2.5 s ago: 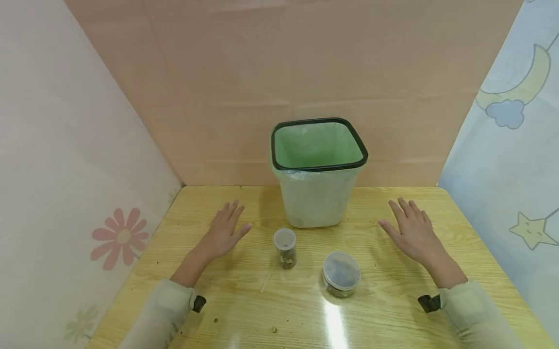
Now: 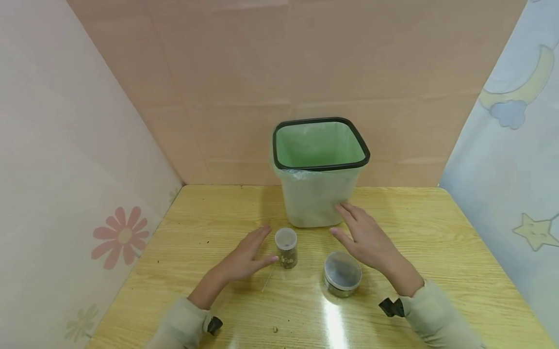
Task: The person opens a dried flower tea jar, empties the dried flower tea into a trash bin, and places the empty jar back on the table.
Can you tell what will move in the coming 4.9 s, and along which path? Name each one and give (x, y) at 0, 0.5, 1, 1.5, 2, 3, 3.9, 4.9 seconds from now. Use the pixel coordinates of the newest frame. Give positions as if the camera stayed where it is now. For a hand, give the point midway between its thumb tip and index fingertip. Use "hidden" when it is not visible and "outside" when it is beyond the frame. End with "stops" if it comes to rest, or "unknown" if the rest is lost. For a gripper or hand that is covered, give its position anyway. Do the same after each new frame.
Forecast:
left hand: (277, 244) (282, 247) (287, 248) (292, 250) (296, 250) (297, 247) (302, 254) (301, 257)
right hand: (339, 220) (322, 226) (306, 231) (295, 235) (286, 241) (279, 246) (290, 247) (296, 242)

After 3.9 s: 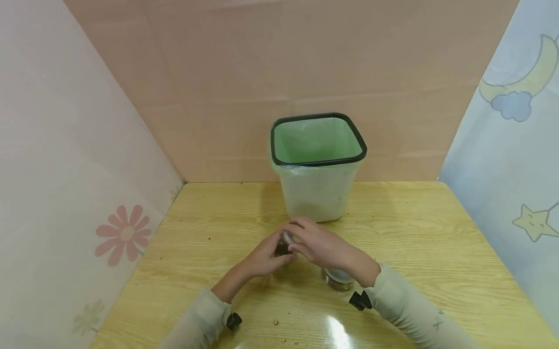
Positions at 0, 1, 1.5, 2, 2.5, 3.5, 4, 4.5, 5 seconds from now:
right hand: (288, 242) (295, 237) (294, 239) (294, 236) (294, 235) (295, 236) (296, 240) (295, 244) (298, 235)

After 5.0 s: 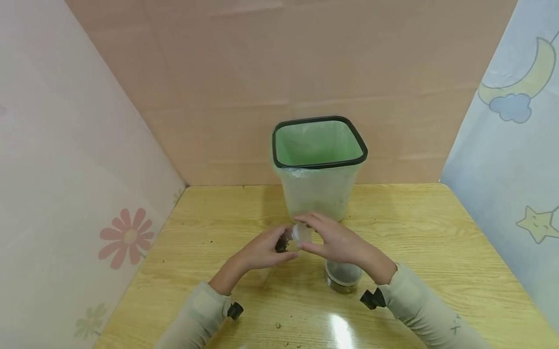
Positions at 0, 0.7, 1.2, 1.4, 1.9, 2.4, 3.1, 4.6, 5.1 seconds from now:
right hand: (300, 236) (300, 238) (299, 242) (299, 240) (299, 237) (297, 245) (297, 237) (299, 242) (298, 248)

